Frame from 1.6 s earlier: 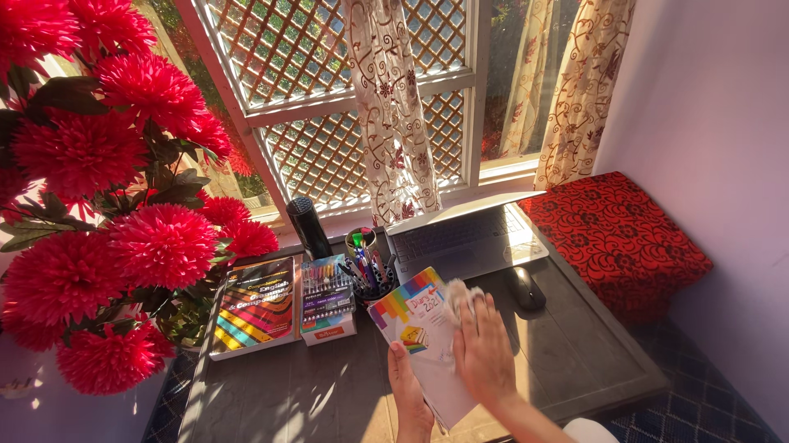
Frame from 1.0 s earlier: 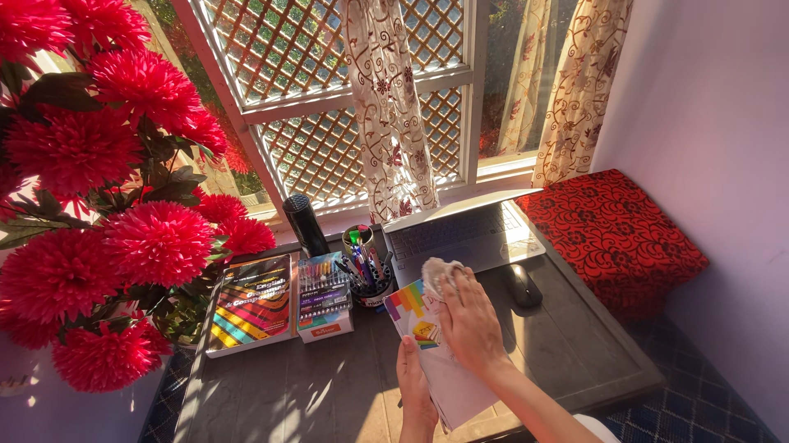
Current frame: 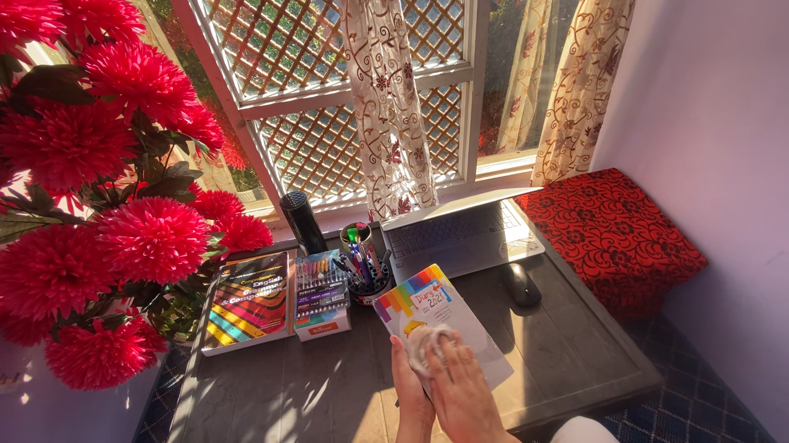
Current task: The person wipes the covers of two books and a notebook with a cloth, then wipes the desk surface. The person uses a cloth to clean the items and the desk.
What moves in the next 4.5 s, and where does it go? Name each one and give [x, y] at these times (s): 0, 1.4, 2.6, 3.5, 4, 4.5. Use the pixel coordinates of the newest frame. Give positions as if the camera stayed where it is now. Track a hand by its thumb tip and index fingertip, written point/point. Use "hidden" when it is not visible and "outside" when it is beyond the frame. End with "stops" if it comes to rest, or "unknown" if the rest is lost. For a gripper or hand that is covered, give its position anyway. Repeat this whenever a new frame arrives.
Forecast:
crumpled white cloth: [428, 347] [428, 345] [407, 350] [408, 342] [422, 285] [443, 300]
left hand: [389, 340]/[419, 326] [409, 340]/[443, 323] [380, 347]/[422, 323] [383, 341]/[427, 321] [414, 338]/[453, 332] [410, 343]/[440, 332]
right hand: [432, 378]/[430, 342] [433, 380]/[435, 340] [419, 380]/[407, 351] [418, 373]/[405, 340] [425, 313]/[419, 283] [444, 317]/[445, 290]

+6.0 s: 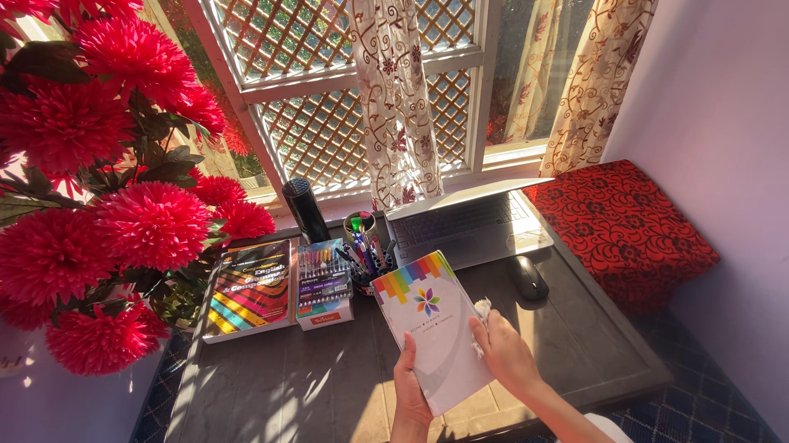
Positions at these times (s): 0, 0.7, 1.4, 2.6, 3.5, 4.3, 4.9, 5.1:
white diary with rainbow stripes: [438, 332] [443, 334] [456, 340] [471, 345] [450, 337] [452, 335] [449, 339] [456, 334]
crumpled white cloth: [482, 317] [480, 312] [477, 277] [427, 314] [452, 348] [426, 348] [455, 335] [420, 346]
left hand: [405, 335]/[434, 323] [409, 337]/[440, 325] [426, 338]/[455, 331] [411, 342]/[450, 328] [408, 341]/[445, 332] [396, 338]/[435, 323] stops
right hand: [474, 319]/[487, 328] [471, 315]/[486, 322] [460, 301]/[481, 274] [436, 340]/[431, 310] [444, 375]/[447, 342] [430, 375]/[427, 344] [451, 363]/[454, 332] [426, 377]/[422, 344]

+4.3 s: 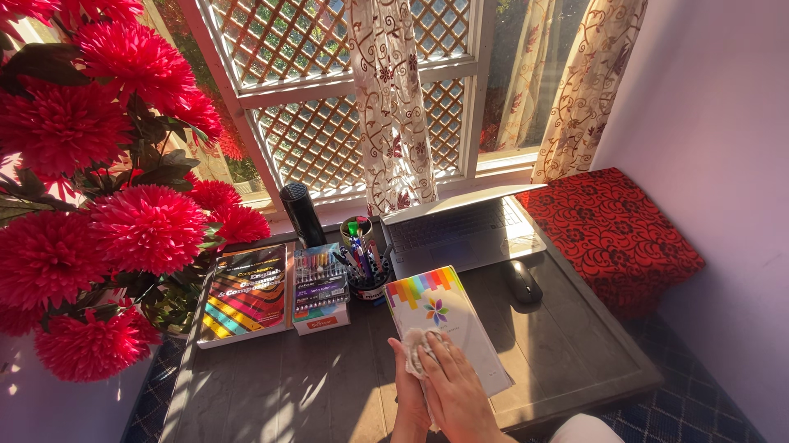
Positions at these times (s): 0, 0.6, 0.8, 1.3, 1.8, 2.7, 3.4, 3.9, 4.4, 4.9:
white diary with rainbow stripes: [448, 338] [445, 342] [452, 337] [438, 337] [442, 336] [442, 336] [465, 303] [449, 324] [446, 328] [453, 345]
crumpled white cloth: [423, 351] [451, 338] [417, 348] [449, 332] [435, 285] [473, 295] [501, 321] [436, 345] [408, 327] [409, 295]
left hand: [393, 341]/[431, 326] [398, 342]/[436, 327] [395, 342]/[431, 328] [396, 339]/[434, 323] [399, 334]/[432, 316] [413, 333]/[437, 326] [446, 335]/[429, 315] [404, 337]/[434, 324] [390, 337]/[418, 316] [395, 338]/[417, 323]
right hand: [427, 377]/[424, 346] [448, 365]/[450, 334] [424, 380]/[419, 347] [449, 360]/[452, 328] [436, 314]/[436, 282] [462, 310]/[473, 292] [484, 331]/[497, 315] [440, 373]/[439, 341] [426, 359]/[411, 330] [414, 317]/[412, 284]

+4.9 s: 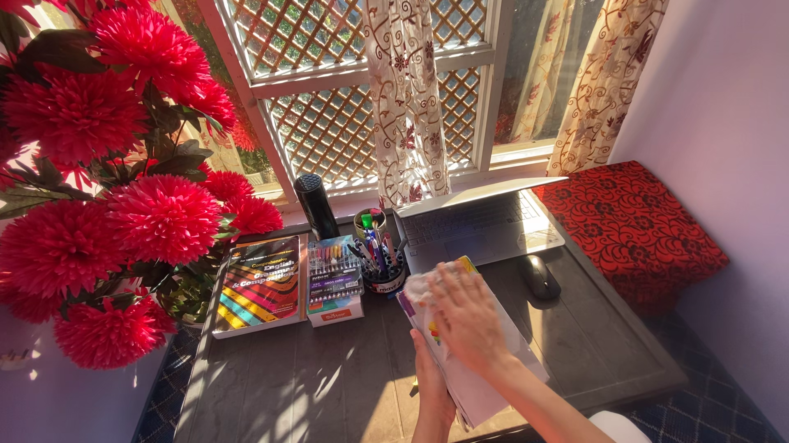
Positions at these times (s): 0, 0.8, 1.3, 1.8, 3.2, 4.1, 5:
white diary with rainbow stripes: [470, 341] [454, 336] [492, 353] [488, 352] [469, 343] [449, 331] [465, 341]
crumpled white cloth: [427, 289] [489, 322] [435, 300] [429, 300] [419, 335] [440, 362] [453, 297]
left hand: [411, 332]/[433, 317] [401, 333]/[427, 320] [437, 332]/[461, 320] [430, 332]/[457, 325] [417, 341]/[434, 320] [401, 329]/[427, 322] [410, 332]/[436, 316]
right hand: [432, 312]/[430, 279] [488, 321]/[504, 321] [433, 294]/[439, 284] [427, 291]/[431, 285] [432, 358]/[421, 324] [458, 386]/[444, 353] [456, 312]/[451, 286]

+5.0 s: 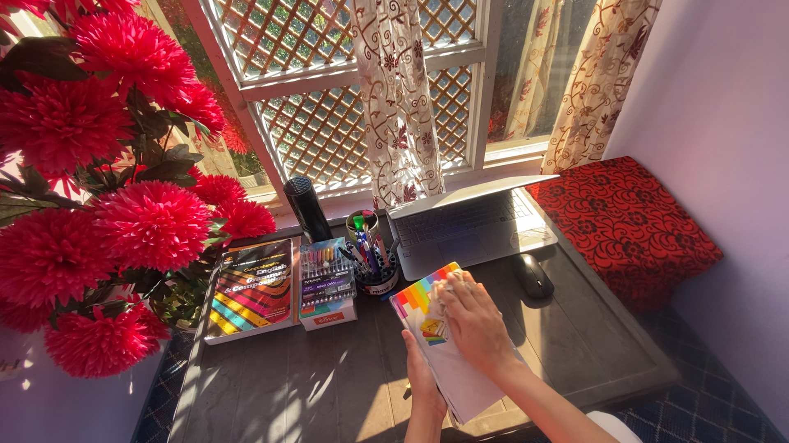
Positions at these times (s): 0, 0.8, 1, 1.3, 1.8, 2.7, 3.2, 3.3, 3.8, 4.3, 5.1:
white diary with rainbow stripes: [459, 341] [448, 337] [453, 336] [471, 345] [449, 333] [453, 337] [462, 338] [460, 339] [459, 339] [465, 340] [434, 328]
crumpled white cloth: [445, 297] [464, 306] [462, 332] [436, 294] [432, 344] [462, 285] [425, 302] [440, 279] [487, 314] [422, 322] [470, 321]
left hand: [403, 333]/[430, 315] [398, 333]/[423, 315] [401, 335]/[427, 318] [416, 333]/[441, 319] [392, 335]/[422, 316] [410, 329]/[427, 319] [403, 332]/[424, 315] [416, 326]/[435, 325] [418, 327]/[434, 324] [397, 339]/[429, 319] [378, 346]/[402, 318]
right hand: [448, 312]/[443, 286] [461, 314]/[461, 291] [452, 360]/[450, 327] [436, 317]/[428, 289] [437, 372]/[423, 343] [457, 298]/[460, 271] [425, 330]/[411, 301] [432, 302]/[430, 270] [486, 299]/[490, 293] [426, 359]/[411, 326] [475, 340]/[489, 307]

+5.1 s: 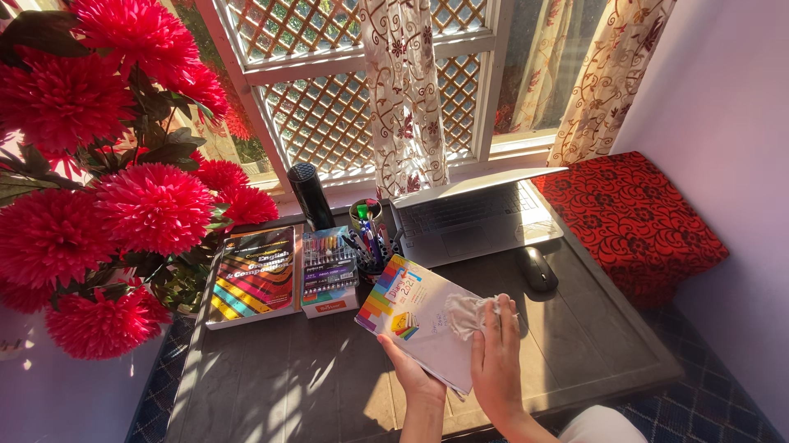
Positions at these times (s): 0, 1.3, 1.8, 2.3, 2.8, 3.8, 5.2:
white diary with rainbow stripes: [434, 322] [451, 323] [462, 323] [461, 322] [466, 326] [469, 324] [453, 327]
crumpled white cloth: [471, 315] [486, 314] [504, 308] [444, 329] [451, 287] [438, 338] [446, 277]
left hand: [378, 339]/[402, 312] [400, 323]/[457, 320] [426, 334]/[426, 310] [419, 322]/[428, 311] [422, 324]/[428, 315] [397, 329]/[435, 311] [431, 329]/[425, 314]
right hand: [476, 335]/[491, 302] [491, 329]/[477, 301] [513, 320]/[492, 304] [441, 354]/[439, 320] [445, 301]/[444, 272] [436, 373]/[423, 339] [438, 296]/[436, 270]

